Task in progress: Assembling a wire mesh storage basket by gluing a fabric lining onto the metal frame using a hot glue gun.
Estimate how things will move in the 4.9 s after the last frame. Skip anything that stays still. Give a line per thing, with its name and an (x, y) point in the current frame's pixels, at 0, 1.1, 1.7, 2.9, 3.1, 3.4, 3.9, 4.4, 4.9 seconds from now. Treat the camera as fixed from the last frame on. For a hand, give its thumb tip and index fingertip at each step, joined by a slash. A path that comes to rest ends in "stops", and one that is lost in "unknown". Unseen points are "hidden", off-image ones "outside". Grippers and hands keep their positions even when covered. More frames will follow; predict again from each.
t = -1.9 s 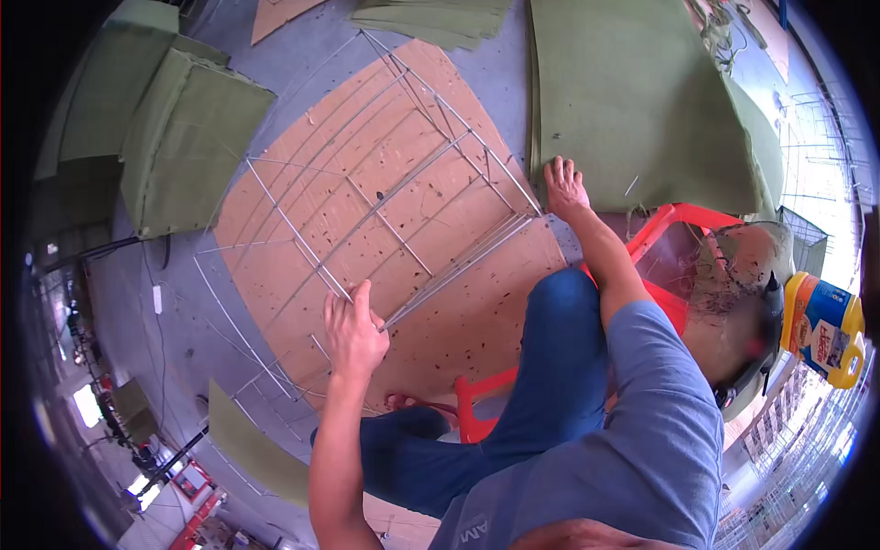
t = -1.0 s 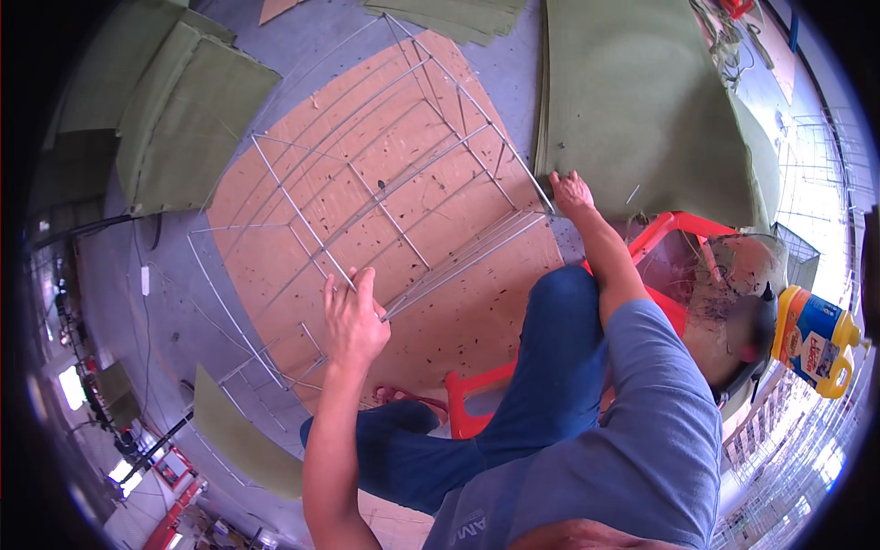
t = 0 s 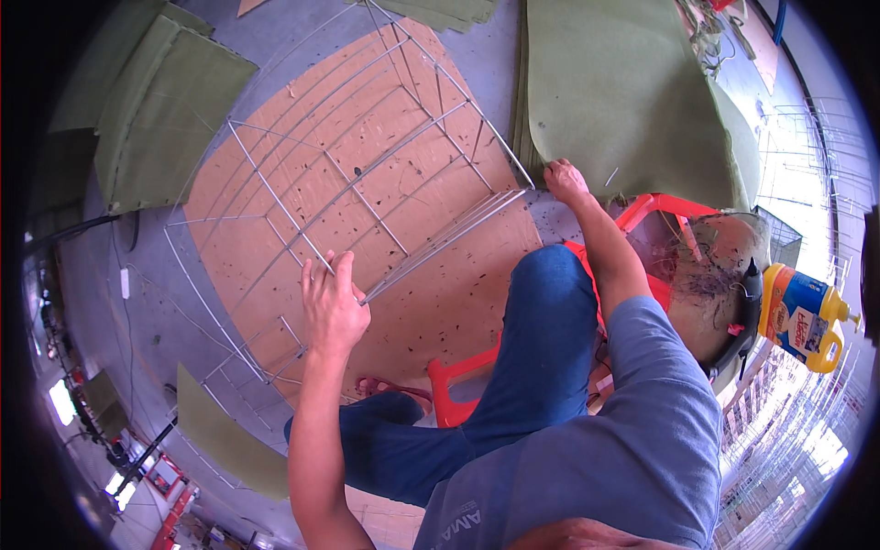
metal wire basket frame: (366, 181) (284, 277) outside stops
green fabric sheet: (619, 96) outside (462, 430) (409, 421) (406, 396) (410, 405) (374, 347) (392, 335) (406, 330)
left hand: (351, 291)/(347, 254) (292, 217)/(286, 182) (350, 530)/(342, 517) (277, 365)/(248, 355) (272, 384)/(248, 370) (344, 354)/(300, 311) (285, 337)/(282, 330) (347, 373)/(330, 356) (392, 380)/(367, 328)
right hand: (546, 170)/(551, 170) outside (449, 282)/(433, 214) (371, 482)/(358, 471) (400, 392)/(370, 372) (451, 397)/(431, 331) (403, 302)/(405, 289) (448, 300)/(448, 275) (461, 335)/(458, 309)

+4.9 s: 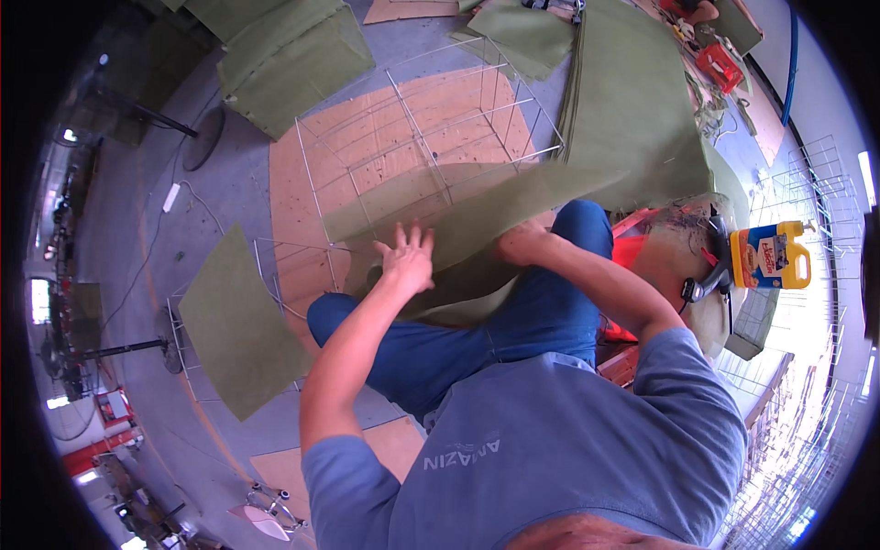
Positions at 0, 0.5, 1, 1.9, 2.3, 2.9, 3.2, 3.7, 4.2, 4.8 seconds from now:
green fabric sheet: (461, 234) (466, 257) (482, 275) (480, 270) (478, 271) (399, 316) stops
black hot glue gun: (718, 254) (718, 254) (718, 254) (718, 254) (716, 257) (737, 250) (611, 240) (505, 275) (527, 279) (536, 274)
left hand: (432, 284)/(427, 234) (440, 208)/(433, 189) (436, 234)/(426, 237) (421, 307)/(413, 296) (430, 306)/(410, 286) (476, 264)/(471, 247) (502, 264)/(500, 242) (453, 288)/(460, 271) (466, 294)/(474, 280) (475, 285)/(486, 274)
right hand: (497, 257)/(498, 240) (529, 279)/(530, 263) (544, 260)/(547, 216) (540, 223)/(538, 217) (709, 272)/(724, 277) (714, 271)/(715, 270) (609, 286)/(602, 269) (523, 331)/(494, 281) (541, 330)/(508, 285) (549, 326)/(520, 281)

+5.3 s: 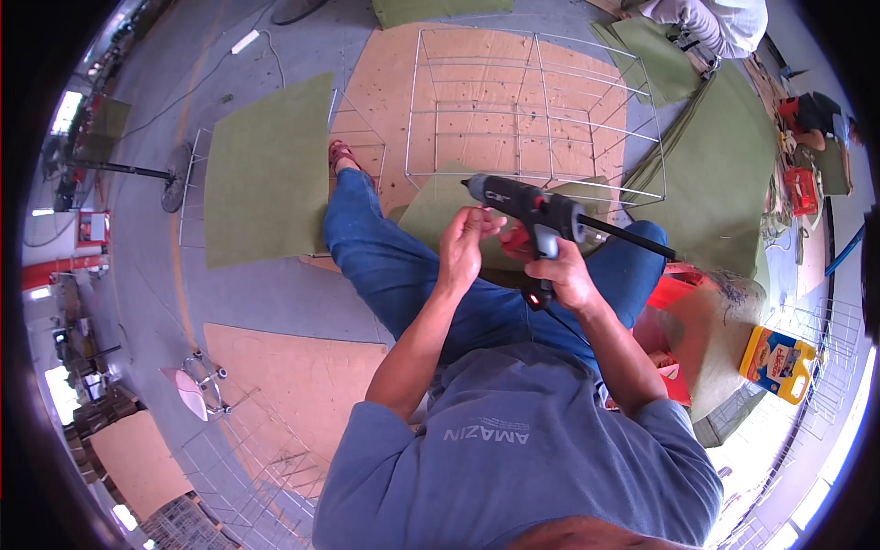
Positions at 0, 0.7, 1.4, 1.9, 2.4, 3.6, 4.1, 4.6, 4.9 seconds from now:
black hot glue gun: (536, 217) (465, 168) (465, 185) (469, 185) (497, 189) (595, 212) (622, 219) (637, 223) (641, 222)
left hand: (474, 211)/(491, 212) (411, 177)/(428, 177) (422, 191)/(437, 192) (424, 192)/(442, 194) (450, 194)/(467, 199) (545, 201)/(554, 212) unknown
right hand: (530, 270)/(514, 231) (463, 227)/(447, 197) (472, 231)/(457, 210) (473, 229)/(467, 216) (498, 235)/(495, 224) (583, 254)/(578, 236) (607, 256)/(605, 245) (622, 264)/(618, 243) (624, 261)/(620, 247)

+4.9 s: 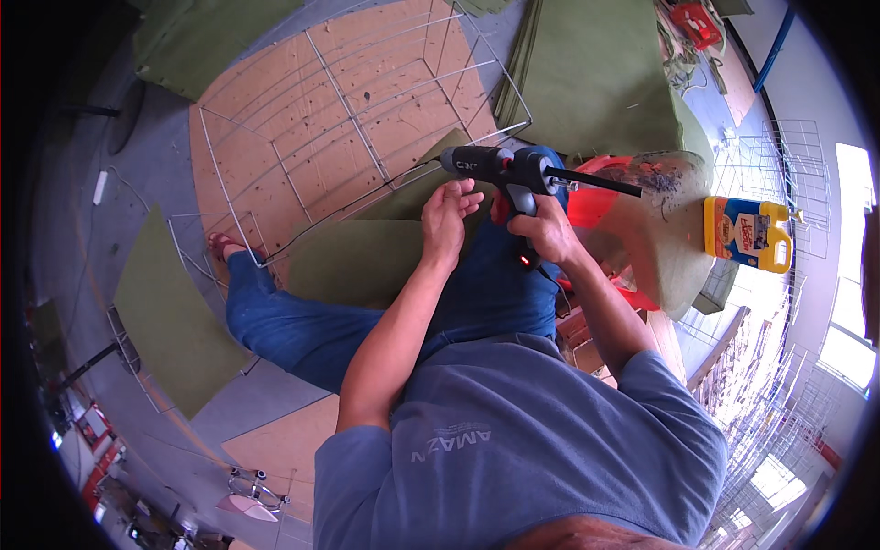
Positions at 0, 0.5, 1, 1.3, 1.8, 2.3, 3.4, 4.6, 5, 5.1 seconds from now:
green fabric sheet: (369, 250) (369, 250) (369, 250) (369, 250) (369, 250) (369, 250) (410, 227) (404, 217) (393, 216) (398, 213)
black hot glue gun: (512, 172) (551, 163) (573, 154) (581, 149) (589, 145) (677, 188) (686, 229) stops
left hand: (451, 180)/(468, 184) (493, 164)/(506, 171) (517, 154)/(529, 164) (527, 151)/(539, 160) (536, 149)/(549, 157) (480, 203)/(478, 183) (388, 277)/(378, 273) (300, 292)/(292, 285) (257, 268)/(255, 267) (259, 261)/(256, 259)
right hand: (511, 225)/(501, 210) (546, 213)/(535, 194) (566, 203)/(557, 186) (575, 197)/(566, 181) (579, 193)/(574, 181) (671, 227)/(672, 219) (497, 171)/(498, 140) (530, 142)/(524, 140) (534, 133)/(532, 132) (538, 131)/(535, 132)

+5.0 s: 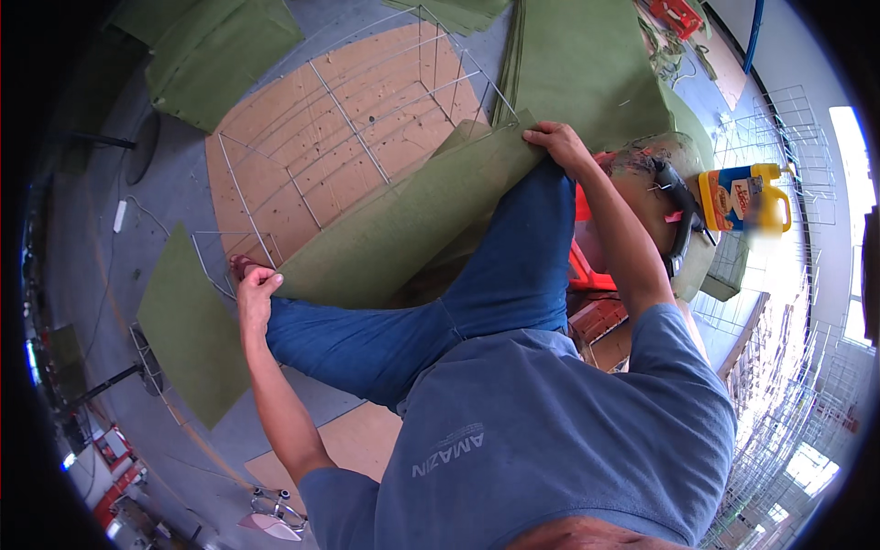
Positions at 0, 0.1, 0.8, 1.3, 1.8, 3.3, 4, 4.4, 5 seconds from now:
green fabric sheet: (406, 227) (410, 224) (404, 229) (402, 226) (414, 219) (391, 226) (399, 239) (396, 245) (379, 251)
left hand: (278, 276)/(275, 275) (279, 269)/(276, 268) (280, 250)/(278, 254) (293, 254)/(283, 236) (321, 245)/(310, 221) (489, 144)/(482, 149) (390, 189)/(376, 163) (377, 206)/(370, 207) (334, 232)/(322, 240)
right hand: (526, 134)/(525, 134) (530, 132)/(529, 134) (535, 128)/(533, 134) (527, 128)/(531, 135) (523, 132)/(524, 136) (518, 138)/(511, 130) (437, 179)/(420, 161) (404, 202)/(390, 192) (387, 200)/(386, 191)

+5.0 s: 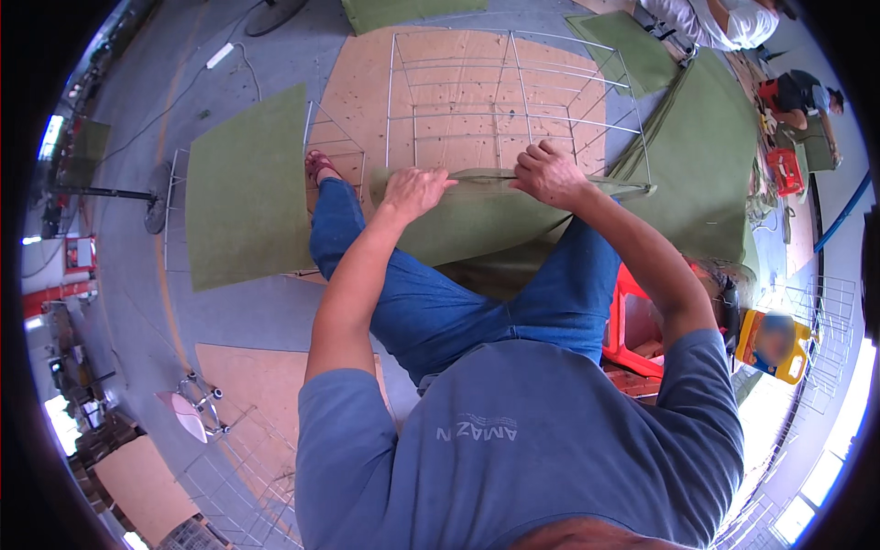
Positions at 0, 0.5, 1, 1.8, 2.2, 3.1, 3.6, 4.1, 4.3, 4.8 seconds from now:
green fabric sheet: (488, 223) (480, 227) (475, 220) (485, 220) (492, 222) (509, 222) (506, 224) (509, 213) (503, 226) (520, 227)
left hand: (452, 183)/(436, 182) (426, 187)/(418, 167) (391, 183)/(390, 170) (394, 176)/(387, 176) (388, 171)/(383, 172) (390, 171)/(384, 170) (388, 173)/(382, 171) (386, 177)/(382, 174) (394, 180)/(393, 168) (424, 189)/(426, 175)
right hand: (519, 185)/(522, 177) (461, 189)/(459, 181) (493, 185)/(488, 171) (536, 183)/(540, 180) (532, 183)/(536, 179) (675, 258)/(683, 224) (697, 231)/(694, 218) (664, 202)/(667, 192) (624, 202)/(620, 190) (626, 213)/(622, 201)

